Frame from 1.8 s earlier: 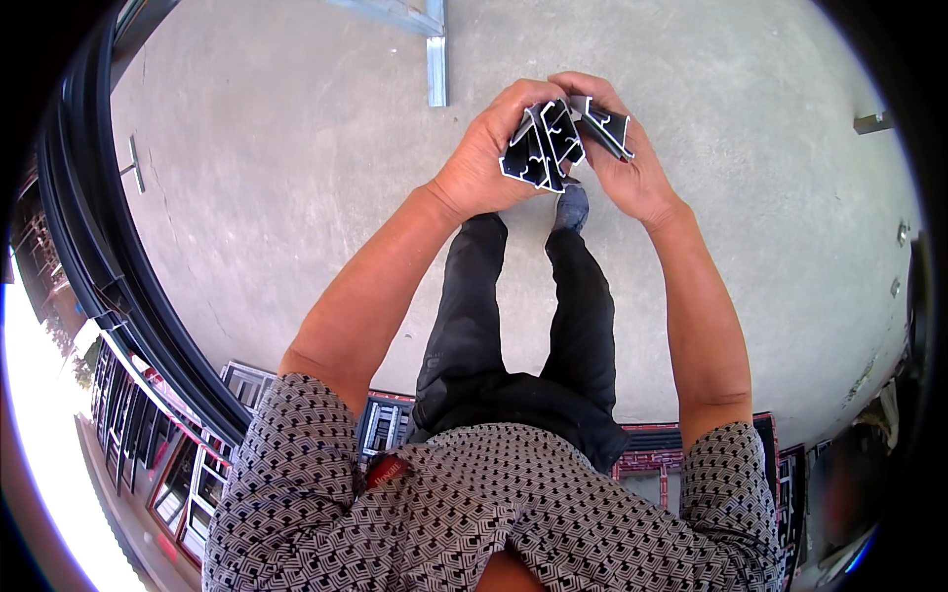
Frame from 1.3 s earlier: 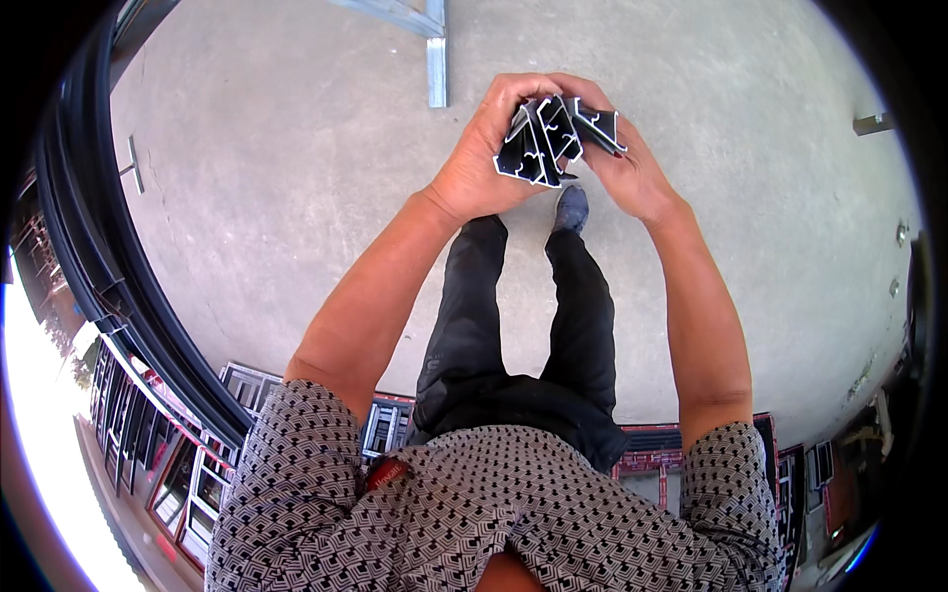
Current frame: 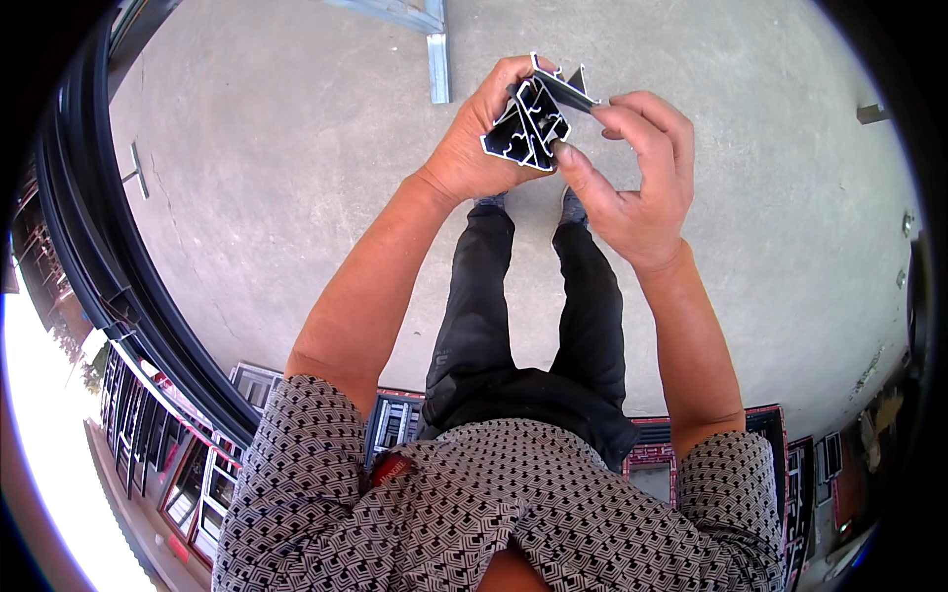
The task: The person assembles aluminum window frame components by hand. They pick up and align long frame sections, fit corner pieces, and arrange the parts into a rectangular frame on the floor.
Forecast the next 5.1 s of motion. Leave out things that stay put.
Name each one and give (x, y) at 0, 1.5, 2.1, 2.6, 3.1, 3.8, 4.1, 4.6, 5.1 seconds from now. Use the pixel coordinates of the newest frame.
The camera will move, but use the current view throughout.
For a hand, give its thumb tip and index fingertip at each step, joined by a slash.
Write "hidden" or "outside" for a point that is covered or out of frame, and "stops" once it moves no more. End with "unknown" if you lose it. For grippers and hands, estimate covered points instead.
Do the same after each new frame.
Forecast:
bundle of grey aluminum profiles: (530, 121) (522, 132) (486, 131) (485, 142) (470, 158) (334, 235) (312, 320) (333, 368) (341, 338)
grey aluminum strip with red film: hidden (594, 124) (602, 155) (563, 171) (564, 186) (551, 159) (480, 123) hidden hidden
left hand: (564, 169)/(555, 75) (551, 173)/(550, 69) (529, 154)/(521, 94) (536, 165)/(516, 110) (516, 164)/(491, 125) (369, 230)/(343, 219) (338, 307)/(313, 303) (353, 358)/(337, 356) (361, 338)/(348, 335)
right hand: (564, 147)/(594, 111) (585, 135)/(597, 106) (595, 166)/(582, 125) (539, 176)/(535, 137) (536, 187)/(528, 158) (564, 143)/(563, 118) unknown

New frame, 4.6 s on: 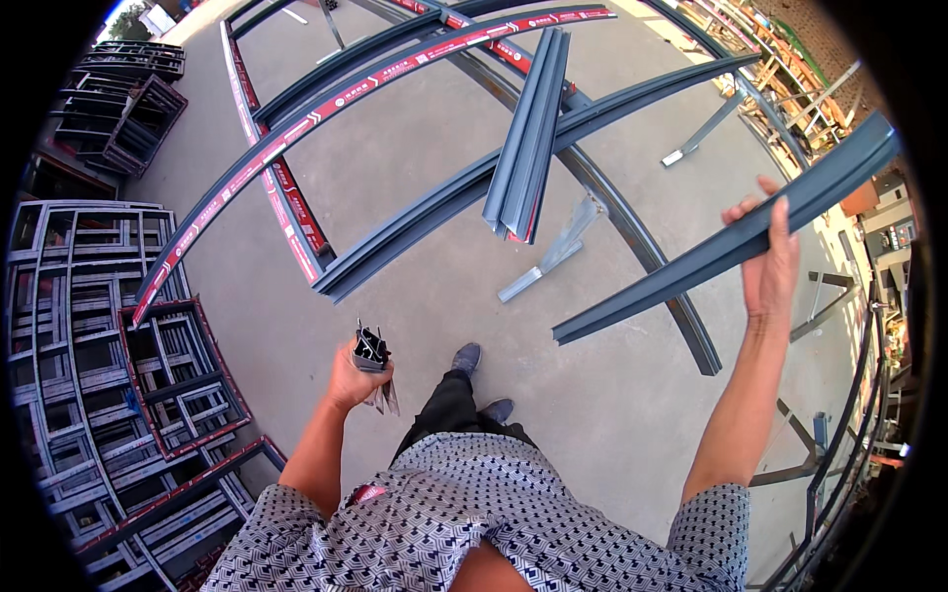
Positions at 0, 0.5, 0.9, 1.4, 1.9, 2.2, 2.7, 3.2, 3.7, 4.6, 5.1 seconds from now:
bundle of grey aluminum profiles: (370, 351) (394, 343) (388, 340) (387, 346) (395, 343) (395, 341) (399, 339) (404, 329) (422, 328) (667, 369) (778, 389)
grey aluminum strip with red film: (733, 244) (653, 144) (610, 137) (590, 147) (596, 152) (589, 139) (574, 150) (579, 160) (584, 149) stops
left hand: (396, 364)/(384, 350) (411, 361)/(401, 348) (406, 356)/(395, 341) (405, 361)/(393, 349) (412, 361)/(401, 346) (411, 360)/(402, 344) (414, 356)/(406, 340) (419, 348)/(412, 330) (437, 346)/(433, 325) (699, 426)/(710, 399) (830, 337)/(823, 336)
right hand: (793, 211)/(768, 198) (634, 160)/(633, 166) (607, 138)/(617, 143) (591, 139)/(604, 147) (589, 143)/(602, 146) (585, 134)/(592, 134) (572, 129)/(592, 131) (587, 128)/(605, 137) (623, 168)/(615, 173) (621, 444)/(657, 407) (709, 504)/(721, 472)

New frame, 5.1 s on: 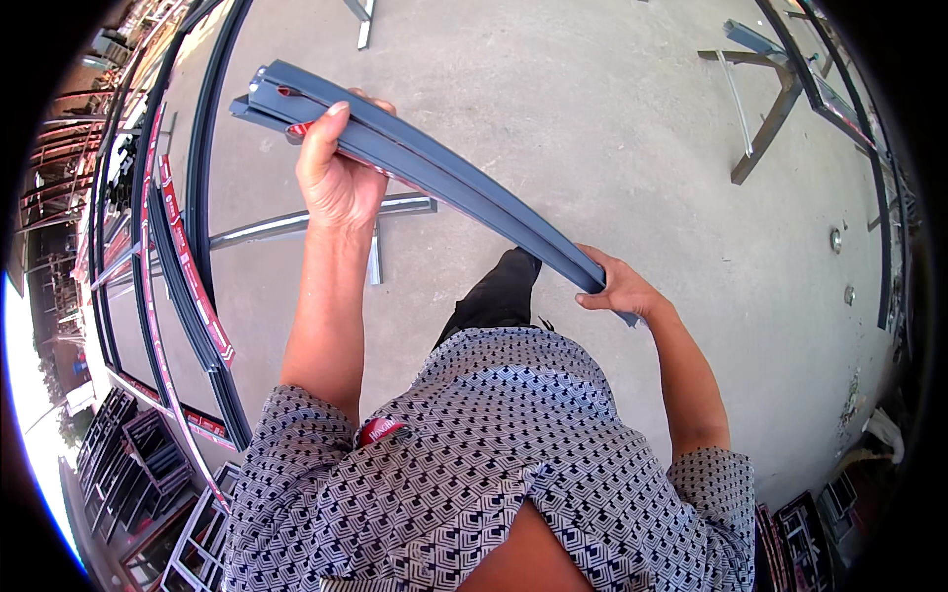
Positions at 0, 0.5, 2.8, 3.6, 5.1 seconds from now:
bundle of grey aluminum profiles: (437, 175) (798, 49) hidden hidden hidden
left hand: (332, 111)/(358, 97) outside unknown
right hand: (581, 300)/(573, 248) (839, 75)/(823, 65) unknown

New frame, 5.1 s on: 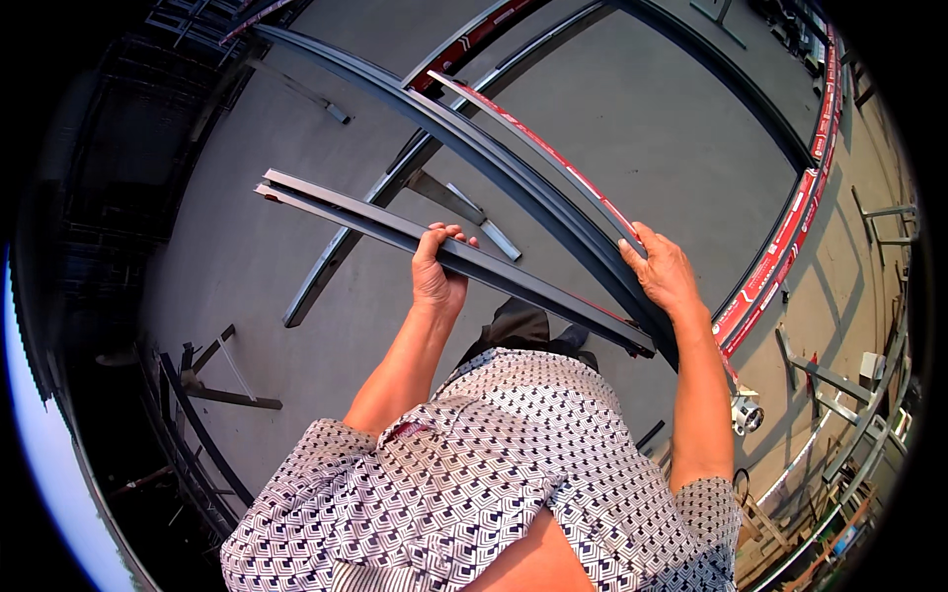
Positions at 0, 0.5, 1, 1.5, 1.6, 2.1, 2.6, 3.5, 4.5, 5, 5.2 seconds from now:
bundle of grey aluminum profiles: (456, 256) (456, 235) (463, 239) (470, 231) (471, 231) (466, 236) (460, 228) (446, 216) (435, 224) stops
grey aluminum strip with red film: (600, 203) (573, 207) (578, 224) (580, 239) (578, 236) (572, 232) (567, 208) (548, 175) (529, 143) stops
left hand: (443, 228)/(440, 225) (446, 206)/(445, 207) (446, 195)/(448, 197) (444, 181)/(445, 184) (446, 179)/(447, 182) (446, 184)/(447, 188) (457, 199)/(455, 200) (457, 201)/(454, 198) (473, 224)/(472, 217) stops
right hand: (624, 246)/(636, 227) (596, 243)/(605, 227) (582, 241)/(597, 242) (565, 231)/(583, 237) (566, 226)/(583, 237) (558, 221)/(576, 231) (574, 227)/(591, 218) (573, 214)/(578, 180) (469, 122)/(459, 73) stops

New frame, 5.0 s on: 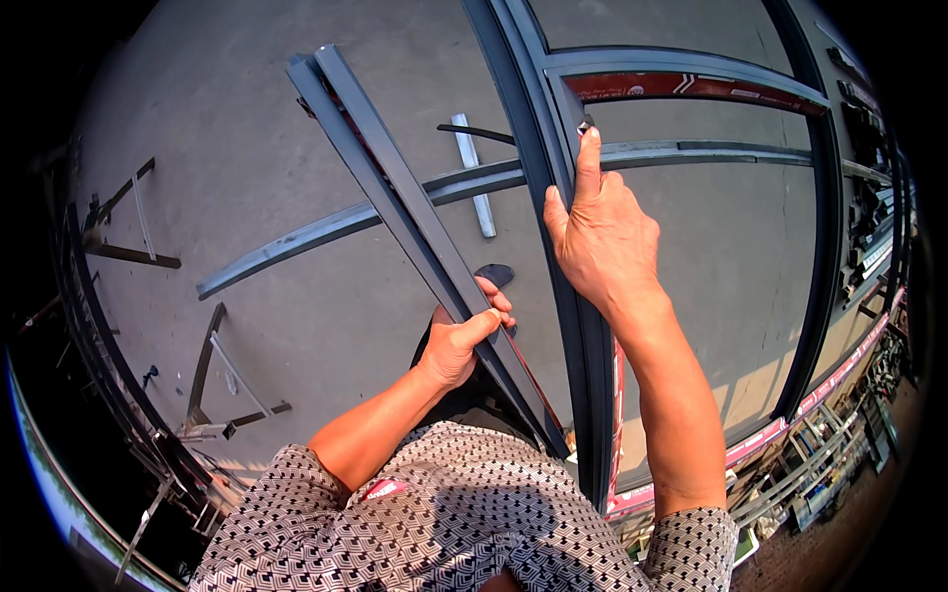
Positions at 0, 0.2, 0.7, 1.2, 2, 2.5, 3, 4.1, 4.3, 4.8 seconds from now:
bundle of grey aluminum profiles: (449, 274) (451, 277) (461, 288) (470, 311) (483, 285) (488, 273) (475, 251) (589, 311) (620, 370) (688, 354)
grey aluminum strip with red film: (607, 296) (605, 302) (581, 296) (559, 355) (552, 291) (579, 303) (595, 319) (570, 216) stops
left hand: (497, 314)/(495, 288) (496, 314)/(494, 288) (485, 294)/(485, 271) (484, 263)/(487, 252) (515, 240)/(517, 236) (509, 254)/(511, 239) (498, 235)/(497, 218) (618, 311)/(621, 293) (645, 389)/(645, 378) (703, 389)/(692, 383)
right hand: (554, 200)/(595, 132) (553, 199)/(594, 134) (543, 241)/(593, 195) (543, 372)/(598, 359) (540, 323)/(582, 325) (554, 344)/(591, 340) (570, 373)/(610, 363) (541, 453)/(574, 423) (559, 495)/(583, 468) (622, 481)/(616, 472)

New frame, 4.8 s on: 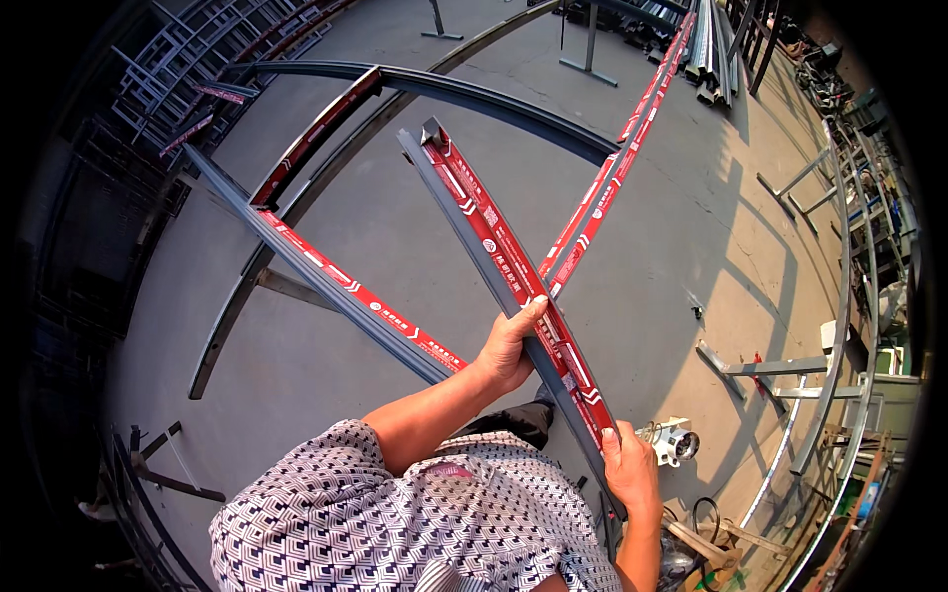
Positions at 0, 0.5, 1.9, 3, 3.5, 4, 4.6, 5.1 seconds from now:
bundle of grey aluminum profiles: (521, 293) (562, 252) (537, 159) (540, 163) (523, 151) (532, 145) (561, 152) (569, 159)
grey aluminum strip with red film: hidden hidden (552, 141) (557, 107) (547, 114) (535, 134) (554, 146) (567, 145)
left hand: (541, 297)/(553, 306) (570, 240)/(585, 247) (528, 146)/(539, 146) (517, 146)/(524, 146) (509, 132)/(515, 133) (530, 126)/(539, 125) (542, 129)/(552, 129) (548, 138)/(525, 113)
right hand: (609, 430)/(611, 431) (671, 352)/(675, 354) (650, 171)/(660, 189) (628, 146)/(624, 143) (635, 149)/(621, 145) (642, 170)/(607, 152) (659, 182)/(623, 166) (669, 185)/(646, 180)

